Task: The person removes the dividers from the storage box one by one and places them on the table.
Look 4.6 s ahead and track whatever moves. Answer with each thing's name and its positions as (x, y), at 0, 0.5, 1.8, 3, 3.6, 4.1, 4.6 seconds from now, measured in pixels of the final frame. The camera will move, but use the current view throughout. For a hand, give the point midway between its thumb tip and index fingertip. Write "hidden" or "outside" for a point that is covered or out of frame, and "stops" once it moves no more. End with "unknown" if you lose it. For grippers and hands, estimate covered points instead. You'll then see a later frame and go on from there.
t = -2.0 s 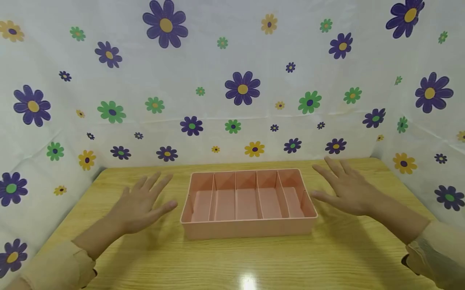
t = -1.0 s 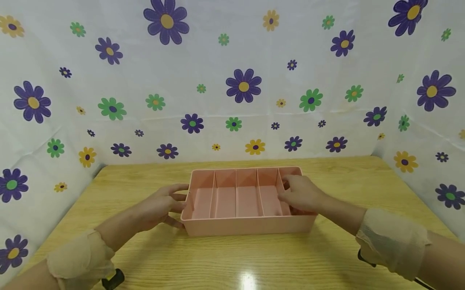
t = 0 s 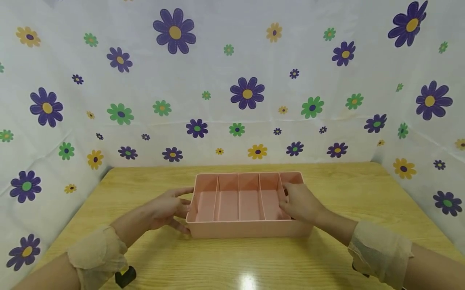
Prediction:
pink plastic divider: (282, 196) (282, 196) (281, 196) (281, 196) (284, 194) (295, 182) (334, 163)
right hand: (271, 194) (271, 195) (271, 195) (271, 193) (270, 187) (281, 167) (326, 152)

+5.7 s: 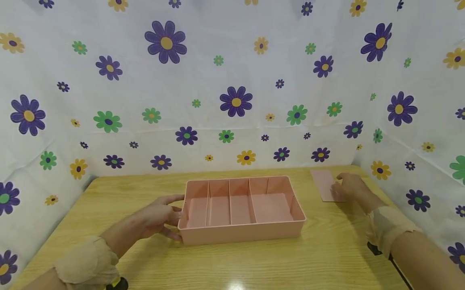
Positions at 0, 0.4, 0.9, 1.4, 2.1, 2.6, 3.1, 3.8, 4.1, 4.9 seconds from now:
pink plastic divider: (251, 202) (251, 202) (251, 202) (251, 202) (251, 201) (251, 201) (252, 193) (278, 154) (302, 148) (308, 185)
right hand: (323, 179) (322, 184) (316, 173) (253, 190) (240, 212) (243, 206) (244, 198) (268, 153) (296, 146) (302, 187)

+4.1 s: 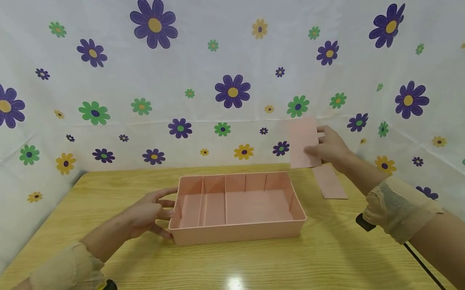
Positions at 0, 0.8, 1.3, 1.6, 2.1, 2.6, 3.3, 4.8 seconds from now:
pink plastic divider: (304, 143) (309, 182) (305, 183) (304, 188) stops
pink plastic divider: (225, 201) (225, 201) (225, 201) (225, 201) (225, 201) (225, 201) (225, 201) (265, 164)
right hand: (297, 141) (302, 184) (302, 185) (302, 174) (259, 169) (217, 197) (216, 209) (253, 160)

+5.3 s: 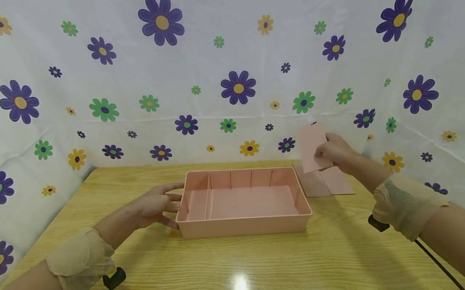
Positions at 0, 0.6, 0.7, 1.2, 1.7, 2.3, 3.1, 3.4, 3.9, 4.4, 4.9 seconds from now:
pink plastic divider: (315, 148) (357, 156) (360, 162) (360, 174) stops
pink plastic divider: (208, 197) (208, 197) (208, 197) (208, 197) (208, 197) (208, 197) (207, 194) (207, 192) (206, 183) (219, 157) (306, 154)
right hand: (304, 146) (349, 155) (352, 159) (358, 175) (353, 171) (255, 153) (199, 208) (198, 205) (196, 191) (214, 159) (302, 155)

